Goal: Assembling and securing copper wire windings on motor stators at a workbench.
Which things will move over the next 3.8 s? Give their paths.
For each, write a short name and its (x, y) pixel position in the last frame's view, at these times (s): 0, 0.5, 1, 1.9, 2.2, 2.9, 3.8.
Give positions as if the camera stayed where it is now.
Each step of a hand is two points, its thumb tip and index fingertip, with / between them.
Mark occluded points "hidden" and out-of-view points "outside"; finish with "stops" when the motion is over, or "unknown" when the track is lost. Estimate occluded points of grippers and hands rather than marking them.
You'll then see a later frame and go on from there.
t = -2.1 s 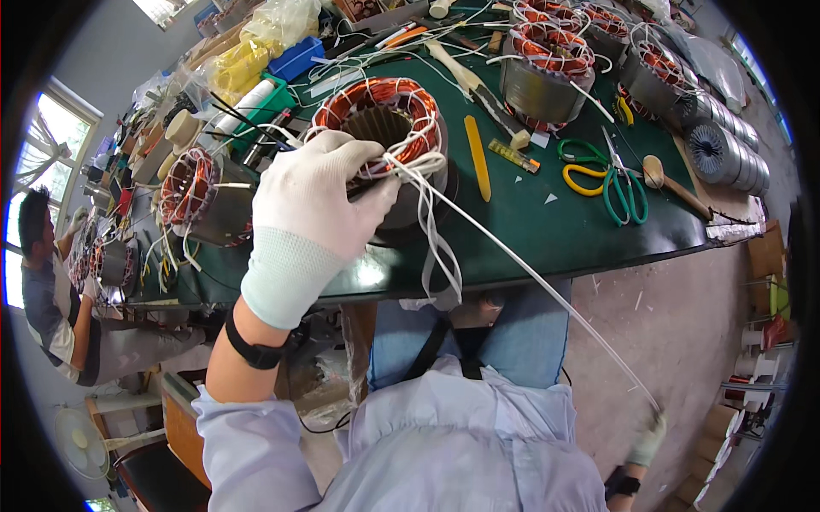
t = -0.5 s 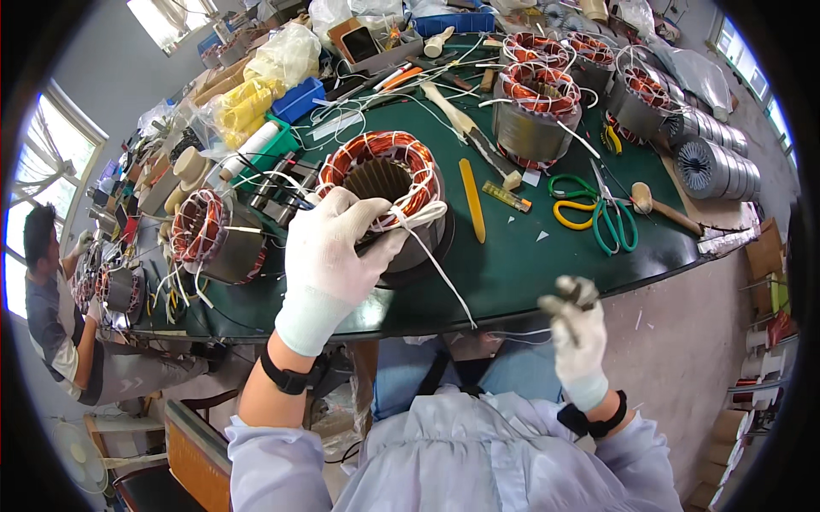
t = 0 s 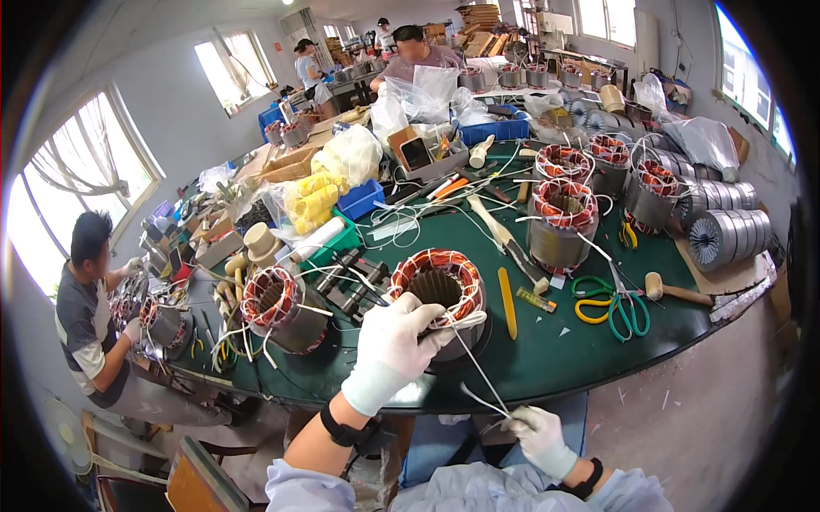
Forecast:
white lacing cord: (480, 374) (465, 358) (458, 362) (434, 341) (444, 363) (444, 374) (439, 424)
left hand: (443, 333)/(436, 315) (448, 331)/(440, 314) (443, 329)/(438, 310) (431, 429)/(445, 414) (429, 337)/(428, 305) (459, 348)/(443, 314) (428, 331)/(428, 314)
right hand: (507, 428)/(504, 424) (487, 368)/(473, 380) (480, 344)/(462, 360) (439, 379)/(436, 388) (447, 386)/(437, 395) (446, 390)/(442, 401) (465, 317)/(451, 339)

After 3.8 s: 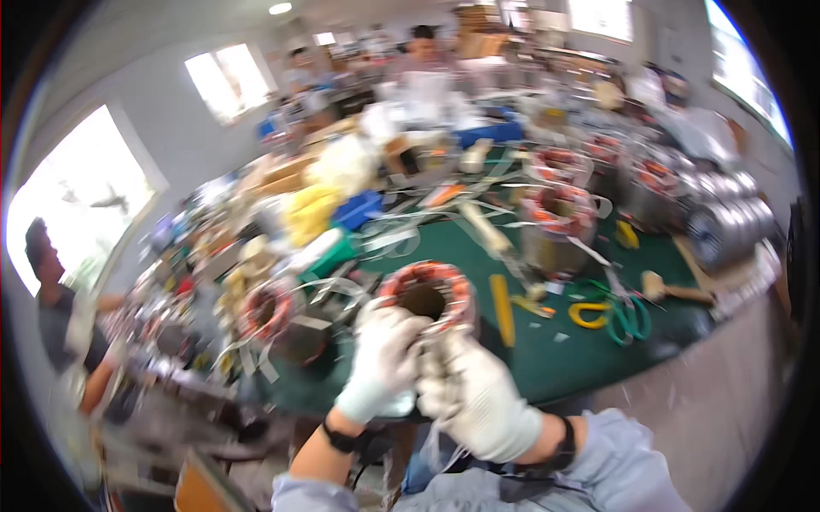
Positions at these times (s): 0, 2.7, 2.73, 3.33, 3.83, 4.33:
copper-wound motor stator: (429, 305) (429, 306) (424, 311) (426, 324) (431, 310) (436, 333)
white lacing cord: (436, 442) (534, 435) (534, 436) (516, 450) (470, 398) (454, 353)
left hand: (425, 345)/(425, 328) (431, 346)/(423, 329) (428, 347)/(420, 329) (430, 361)/(423, 342) (423, 346)/(417, 321) (367, 315)/(385, 281)
right hand: (461, 332)/(446, 356) (751, 390)/(739, 391) (750, 390)/(737, 390) (742, 368)/(728, 343) (552, 375)/(535, 383) (473, 371)/(450, 382)

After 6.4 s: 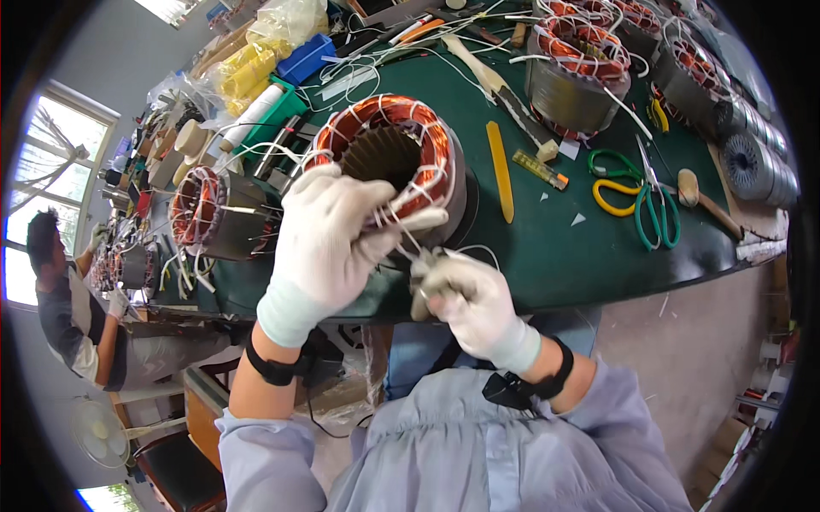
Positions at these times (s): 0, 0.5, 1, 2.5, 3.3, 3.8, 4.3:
copper-wound motor stator: (388, 166) (408, 177) (415, 180) (418, 187) (392, 171) (399, 170) (393, 187)
white lacing cord: (477, 248) (473, 313) (483, 285) (515, 295) (424, 331) (448, 231) (478, 266)
metal lacing needle: (407, 234) hidden hidden hidden (420, 248) hidden hidden
left hand: (409, 238)/(382, 191) (395, 211)/(364, 186) (397, 209)/(388, 168) (394, 210)/(417, 205) (396, 226)/(385, 190) (388, 194)/(358, 186) (394, 209)/(383, 167)
right hand: (420, 302)/(420, 307) (716, 415)/(714, 401) (675, 363)/(673, 352) (673, 481)/(677, 479) (456, 297)/(436, 299) (692, 376)/(692, 356) (691, 379)/(690, 367)

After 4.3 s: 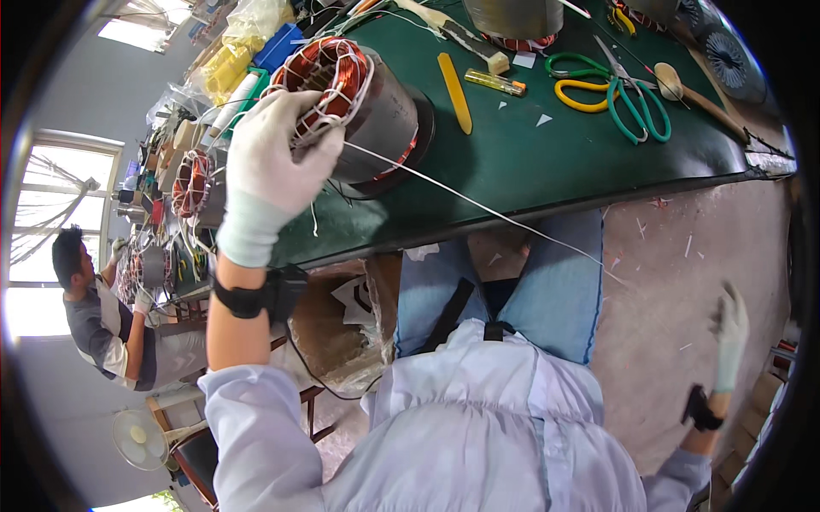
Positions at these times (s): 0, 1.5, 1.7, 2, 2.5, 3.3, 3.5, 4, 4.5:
copper-wound motor stator: (351, 109) (371, 96) (348, 100) (348, 100) (346, 89) (376, 101) (373, 94) (353, 102) (353, 102)
white lacing cord: (487, 209) (544, 251) (525, 124) (383, 153) (359, 147) (528, 247) (510, 241) (522, 246) (562, 240)
metal lacing needle: hidden hidden hidden (407, 140) (357, 142) hidden hidden hidden hidden
white insulation paper square: (524, 59) (524, 59) (524, 59) (524, 59) (524, 59) (524, 59) (524, 59) (524, 59) (558, 89)
left hand: (344, 120)/(328, 87) (343, 129)/(357, 112) (372, 224)/(387, 198) (379, 232)/(385, 203) (349, 146)/(337, 110) (357, 117)/(332, 92) (380, 124)/(347, 81) (427, 211)/(441, 164) (551, 128)/(558, 103)
right hand: (727, 322)/(725, 309) (725, 414)/(731, 409) (710, 306)/(707, 284) (400, 199)/(402, 194) (358, 203)/(366, 203) (727, 405)/(723, 404) (728, 349)/(733, 347) (644, 263)/(624, 248) (658, 139)/(665, 121)

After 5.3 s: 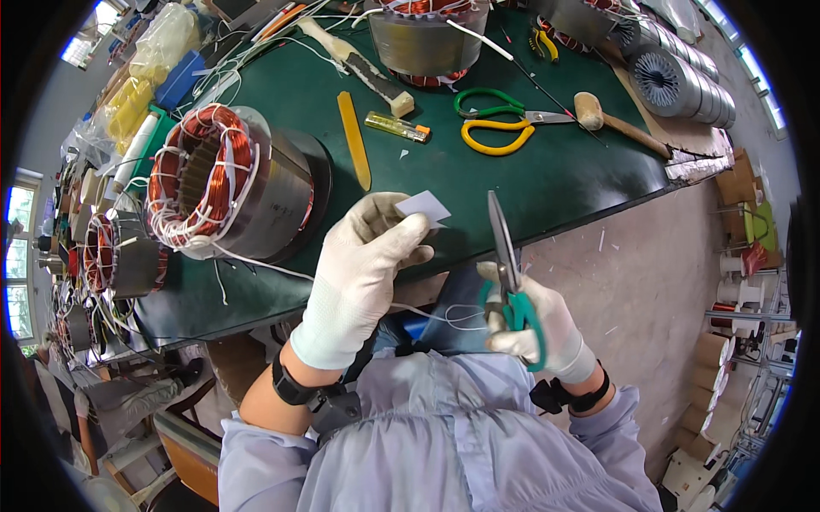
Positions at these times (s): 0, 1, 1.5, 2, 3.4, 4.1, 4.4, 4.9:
copper-wound motor stator: (231, 183) (231, 183) (231, 183) (215, 184) (248, 177) (232, 187) (229, 197) (226, 199)
white lacing cord: (416, 311) (273, 269) (345, 297) (291, 281) (421, 283) (403, 304) stops
metal lacing needle: hidden hidden hidden hidden (242, 232) (228, 238) (221, 252) (222, 257)
teal-handled scissors: (512, 288) (465, 270) (429, 162) stops
white insulation paper square: (424, 207) (402, 223) hidden hidden (185, 286) (180, 296) (180, 306) hidden
left hand: (413, 208)/(414, 205) (403, 234)/(403, 245) (233, 275)/(225, 255) (213, 244)/(206, 232) (206, 220)/(205, 201) (190, 242)/(197, 222) (186, 263)/(190, 240) (194, 261)/(195, 241)
right hand: (484, 344)/(482, 272) (441, 314)/(452, 254) (435, 191)/(425, 163) (335, 216)/(300, 199) (264, 261)/(265, 259) (246, 265)/(243, 265) (242, 272)/(240, 270) (246, 273)/(237, 281)

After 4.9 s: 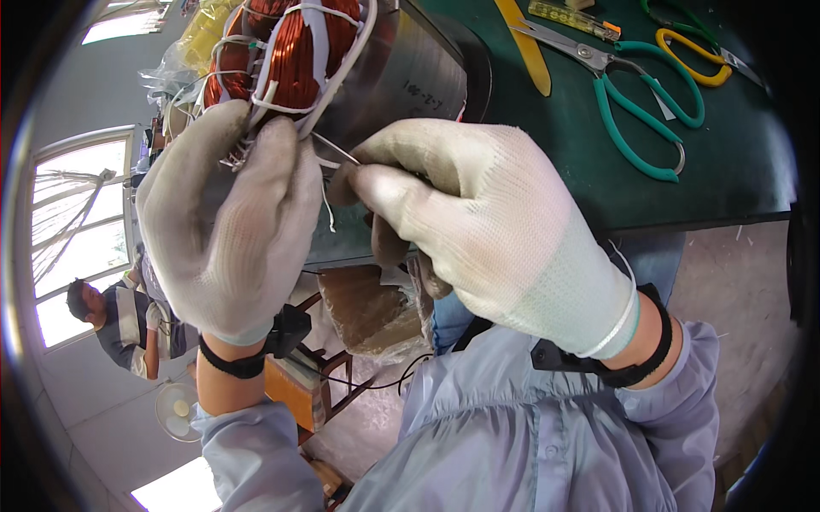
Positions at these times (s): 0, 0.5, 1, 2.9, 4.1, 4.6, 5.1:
copper-wound motor stator: (346, 70) (360, 50) (381, 45) (269, 2) (386, 4) (354, 37) (372, 43)
white lacing cord: (630, 282) (649, 269) (431, 148) (581, 188) (546, 201) (548, 191) (378, 97)
metal lacing needle: (333, 147) (353, 103) (470, 112) hidden hidden hidden hidden
left hand: (290, 158)/(287, 123) (304, 122)/(279, 103) (328, 91)/(294, 83) (160, 149)/(165, 88) (374, 57)/(303, 51) (372, 106)/(324, 48) (275, 10)/outside
right hand: (375, 173)/(357, 188) (387, 149)/(379, 150) (508, 159)/(456, 142) (757, 340)/(760, 324) (754, 265)/(753, 240) (767, 387)/(768, 371) (410, 181)/(382, 212)

